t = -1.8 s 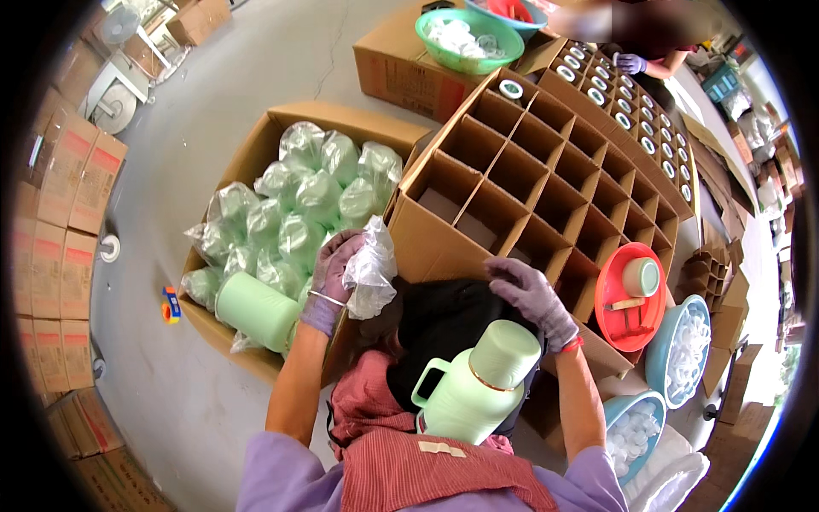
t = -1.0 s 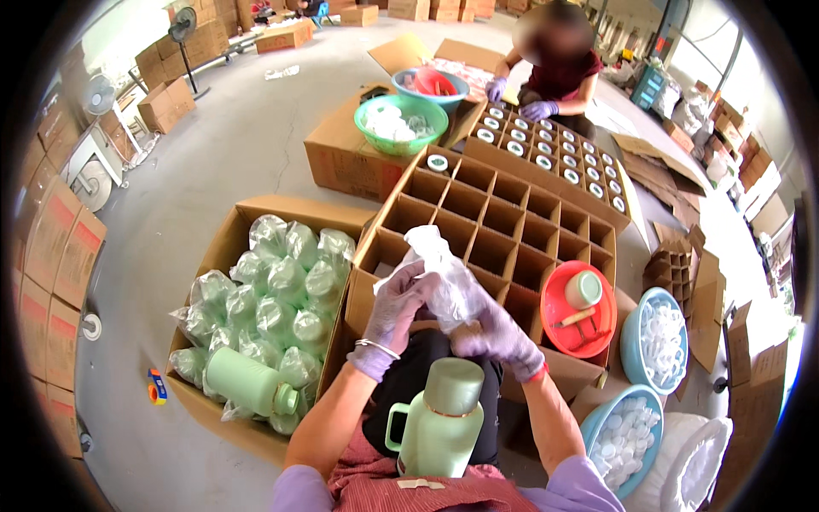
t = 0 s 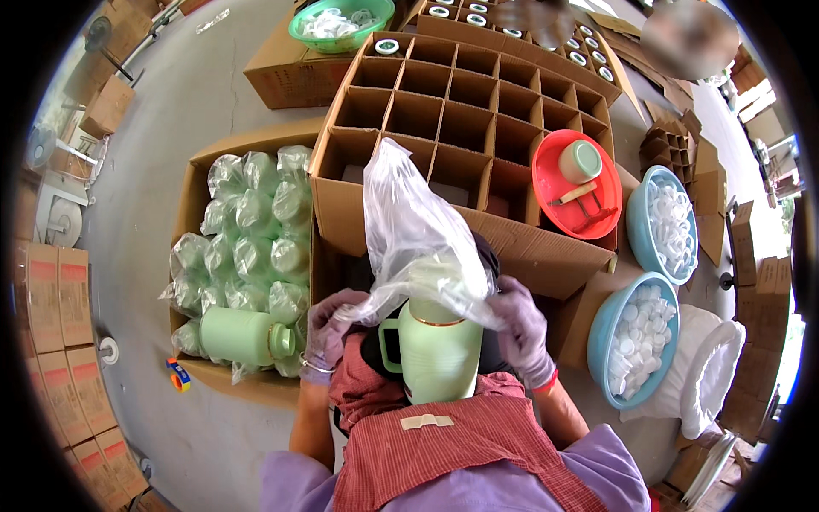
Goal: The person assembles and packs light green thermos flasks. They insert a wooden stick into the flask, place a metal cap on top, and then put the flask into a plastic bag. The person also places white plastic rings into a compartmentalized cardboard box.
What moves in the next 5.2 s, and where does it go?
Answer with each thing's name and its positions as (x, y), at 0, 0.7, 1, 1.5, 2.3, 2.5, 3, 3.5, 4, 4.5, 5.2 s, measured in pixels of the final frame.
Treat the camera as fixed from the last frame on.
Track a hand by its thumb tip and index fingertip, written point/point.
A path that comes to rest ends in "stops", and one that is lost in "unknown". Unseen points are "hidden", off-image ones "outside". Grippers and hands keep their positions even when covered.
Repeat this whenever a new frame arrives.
light green thermos flask: (439, 343) (420, 332) (310, 309) (187, 218) (228, 175) stops
clear plastic bag: (416, 243) (417, 332) (316, 318) (184, 218) (228, 172) stops
light green thermos flask: (243, 337) (243, 337) (243, 337) (243, 337) (243, 337) (244, 337) (380, 298) (464, 357) (483, 341) (474, 296) (410, 164)
wooden-handled knife: (575, 193) (575, 193) (575, 193) (575, 193) (575, 193) (575, 193) (575, 193) (575, 193) hidden hidden (473, 267)
left hand: (357, 309)/(366, 294) (377, 356)/(376, 335) (302, 351)/(312, 335) (201, 237)/(198, 237) (207, 309)/(201, 307) (209, 337)/(217, 337) (328, 266)/(331, 251) (425, 334)/(419, 258) (391, 367)/(343, 265) (446, 335)/(447, 235) (452, 251)/(450, 214)
right hand: (501, 315)/(494, 297) (474, 390)/(478, 378) (383, 290)/(380, 280) (330, 278)/(314, 263) (328, 271)/(321, 258) (332, 279)/(321, 261) (373, 370)/(385, 279) (561, 235)/(562, 226) (567, 188)/(568, 185) (558, 185)/(560, 174) (489, 296)/(491, 281)

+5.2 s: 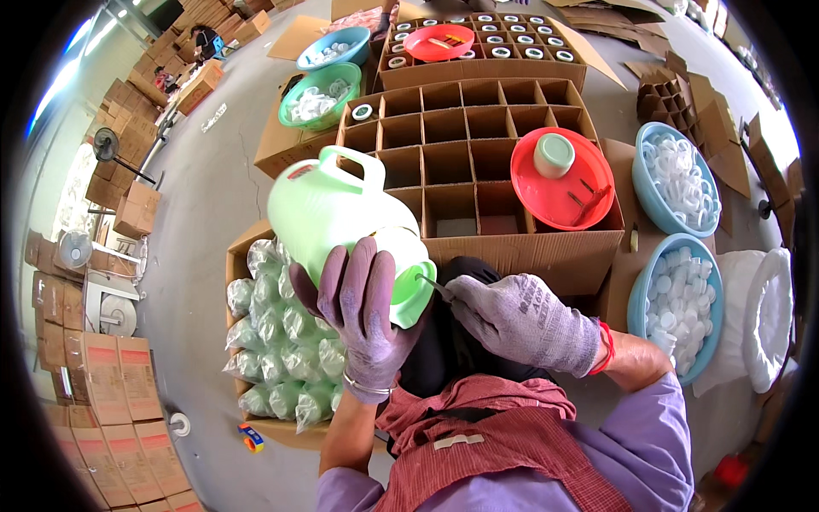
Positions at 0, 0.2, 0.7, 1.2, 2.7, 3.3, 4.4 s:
light green thermos flask: (343, 230) (331, 234) (336, 239) (357, 238) (453, 356) (457, 356) (453, 332)
wooden-handled knife: (442, 289) (438, 300) (455, 359) (451, 347) (558, 186) stops
round green thermos base cap: hidden hidden hidden hidden (448, 322) (459, 326) (468, 139)
left hand: (421, 281)/(390, 255) (416, 283)/(385, 266) (413, 287)/(364, 272) (416, 281)/(357, 265) (403, 308)/(420, 298) (373, 321)/(391, 300) (356, 325)/(371, 299)
right hand: (459, 310)/(461, 297) (447, 318)/(448, 308) (413, 331)/(401, 364) (420, 301)/(398, 328) (458, 341)/(456, 329) (485, 318)/(477, 287) (479, 301)/(479, 253)

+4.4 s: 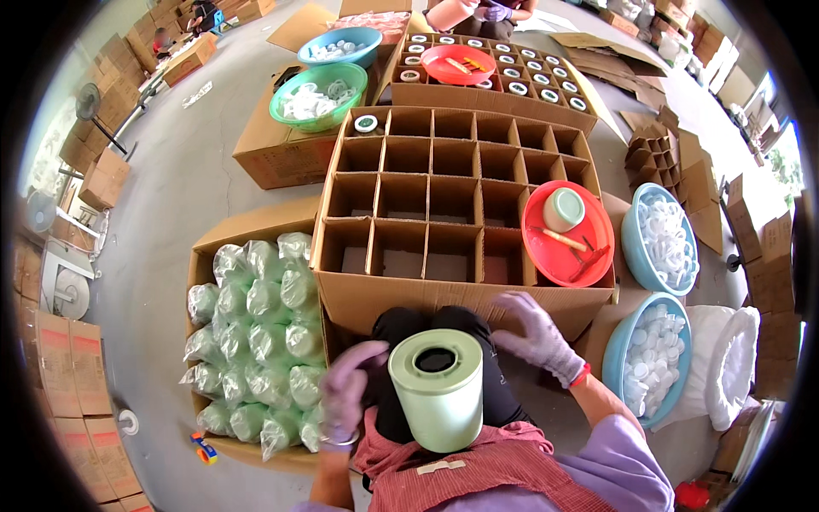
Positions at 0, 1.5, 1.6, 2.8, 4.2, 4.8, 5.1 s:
light green thermos flask: (438, 392) (438, 392) (438, 392) (438, 392) (414, 373) (445, 393) (448, 395)
round green thermos base cap: (435, 361) (435, 361) (435, 361) (435, 361) (435, 361) (470, 177) (424, 247)
silver glass flask liner: (366, 124) (354, 129) (353, 129) (413, 312) hidden (440, 376) (445, 382)
left hand: (357, 375)/(370, 345) (350, 250)/(322, 227) (347, 251)/(319, 229) (371, 287)/(374, 255) (340, 364)/(357, 328) (438, 352)/(429, 338) (433, 283)/(423, 244)
right hand: (485, 355)/(487, 305) (358, 137)/(353, 135) (356, 139)/(351, 136) (483, 342)/(463, 327) (471, 407)/(482, 338) (476, 186)/(459, 164) (428, 274)/(429, 232)

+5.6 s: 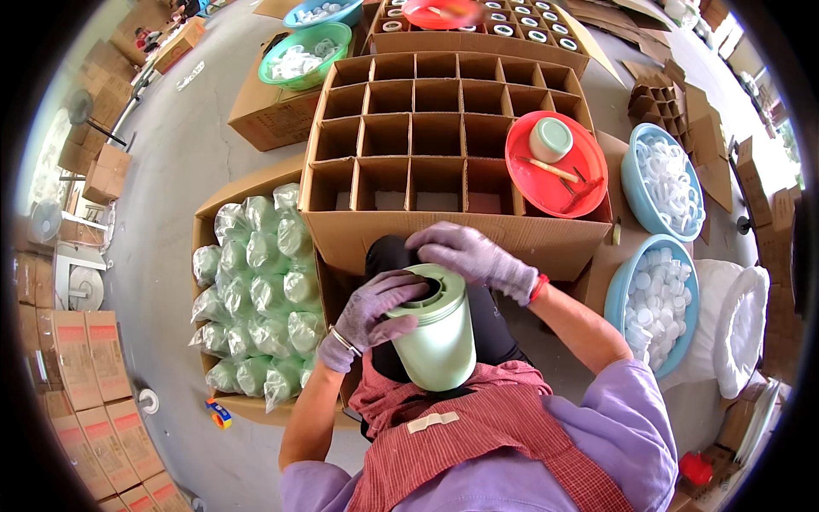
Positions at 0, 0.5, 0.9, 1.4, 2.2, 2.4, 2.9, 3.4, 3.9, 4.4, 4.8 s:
light green thermos flask: (433, 333) (460, 346) (474, 366) (464, 283) (460, 276) (418, 272) (396, 303) (394, 303) (393, 308) (432, 296) (430, 321)
round green thermos base cap: (426, 292) (476, 314) (513, 329) (486, 287) (453, 237) (446, 228) (428, 280) (423, 284) (430, 294) (459, 254) (417, 285)
red-handled pronged tool: (582, 193) (582, 193) (582, 193) (582, 193) (582, 193) (582, 193) (573, 198) (508, 256) (448, 280) (505, 206) (567, 190)
left hand: (420, 325)/(421, 286) (397, 306)/(400, 283) (451, 340)/(457, 326) (411, 267)/(419, 253) (425, 258)/(430, 248) (350, 261)/(354, 243) (340, 280)/(342, 272) (357, 269)/(366, 275) (359, 274)/(361, 272) (380, 289)/(375, 263) (388, 322)/(395, 312)
right hand: (429, 253)/(417, 245) (466, 324)/(462, 281) (493, 353)/(468, 325) (508, 246)/(492, 214) (514, 224)/(493, 204) (501, 259)/(490, 213) (578, 189)/(576, 185) (503, 250)/(497, 238) (437, 291)/(446, 290) (503, 225)/(502, 218) (554, 190)/(543, 173)

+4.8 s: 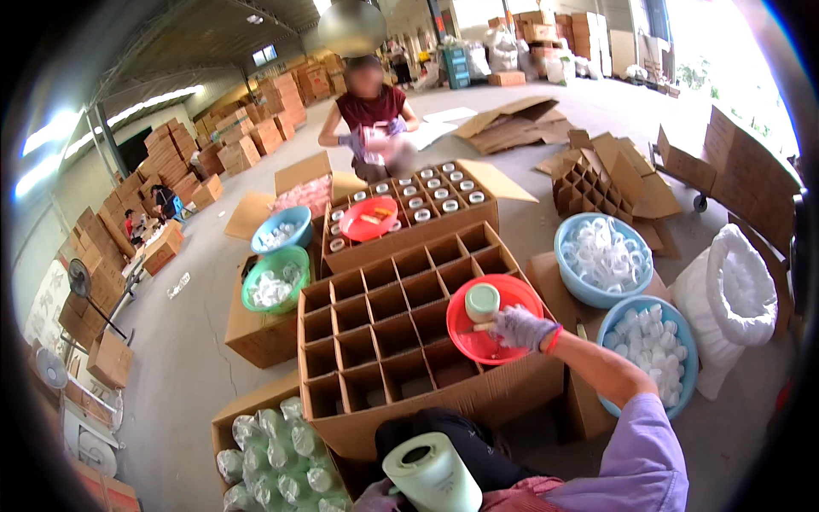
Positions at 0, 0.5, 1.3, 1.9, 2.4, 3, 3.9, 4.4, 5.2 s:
light green thermos flask: (434, 477) (363, 449) (395, 441) (399, 423) (386, 415) (368, 418) (415, 475) (406, 457) (368, 443)
round green thermos base cap: (416, 456) hidden hidden hidden hidden hidden outside (362, 490) (427, 497)
white plastic stopper: hidden hidden hidden hidden (455, 389) (401, 383) hidden hidden hidden
light green cup lid: (482, 302) (482, 302) (482, 302) (482, 302) (482, 302) (435, 314) (417, 404) (445, 401) (412, 431)
left hand: (401, 489)/(406, 481) (354, 481)/(360, 475) (383, 477)/(395, 467) (394, 462)/(402, 452) (405, 457)/(403, 448) (369, 458)/(374, 455) (389, 485)/(379, 462) (377, 480)/(378, 468) (375, 482)/(385, 473)
right hand: (498, 339)/(484, 331) (509, 306)/(510, 291) (626, 361)/(630, 349) (473, 403)/(473, 365) (450, 375)/(442, 360) (443, 332)/(434, 290) (411, 387)/(401, 389) (437, 421)/(418, 392) (431, 447)/(417, 441)

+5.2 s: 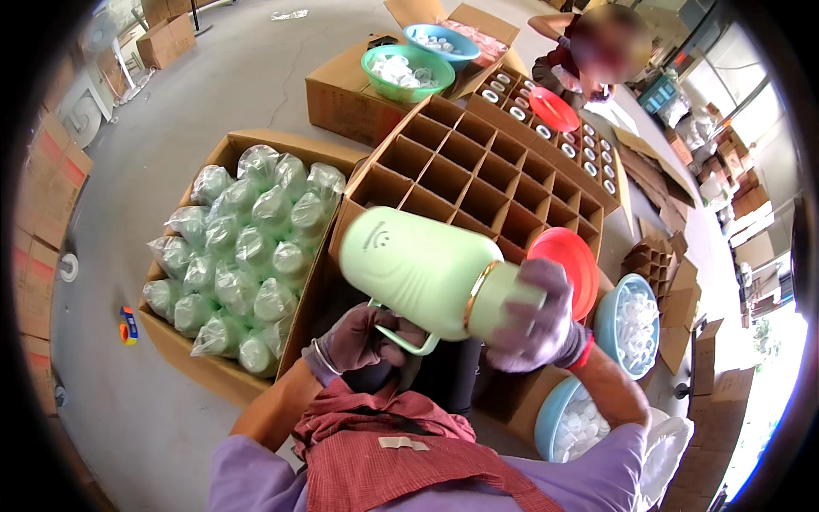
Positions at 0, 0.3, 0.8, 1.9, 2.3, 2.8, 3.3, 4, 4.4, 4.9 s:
light green thermos flask: (429, 274) (456, 342) (422, 375) (423, 372) (423, 372) (423, 372) (413, 356) (270, 299) (203, 160) (228, 150)
round green thermos base cap: (413, 370) (436, 391) hidden hidden hidden hidden hidden hidden hidden hidden
light green cup lid: (508, 305) (493, 266) (459, 336) (444, 332) (444, 332) (444, 332) hidden hidden hidden hidden
clear plastic bag: hidden hidden hidden (455, 178) (453, 176) (447, 298) (416, 347) (276, 312) (198, 161) (225, 145)
open cardboard box of bagged flasks: (243, 256) (243, 256) (243, 256) (243, 256) (243, 256) (243, 256) (243, 256) (243, 256) (244, 233) (259, 242)
left hand: (384, 316)/(404, 315) (420, 325)/(448, 295) (331, 350)/(327, 327) (408, 271)/(399, 203) (405, 210)/(411, 205) (378, 326)/(385, 303) (336, 375)/(344, 360) (270, 356)/(280, 348) (219, 181)/(219, 177) (223, 217)/(213, 206)
right hand: (499, 333)/(506, 319) (508, 247)/(477, 253) (469, 330)/(451, 311) (504, 171)/(488, 169) (451, 244)/(472, 199) (472, 349)/(480, 339) (424, 432)/(424, 425) (339, 281)/(325, 264) (332, 145)/(339, 144) (367, 142)/(377, 156)

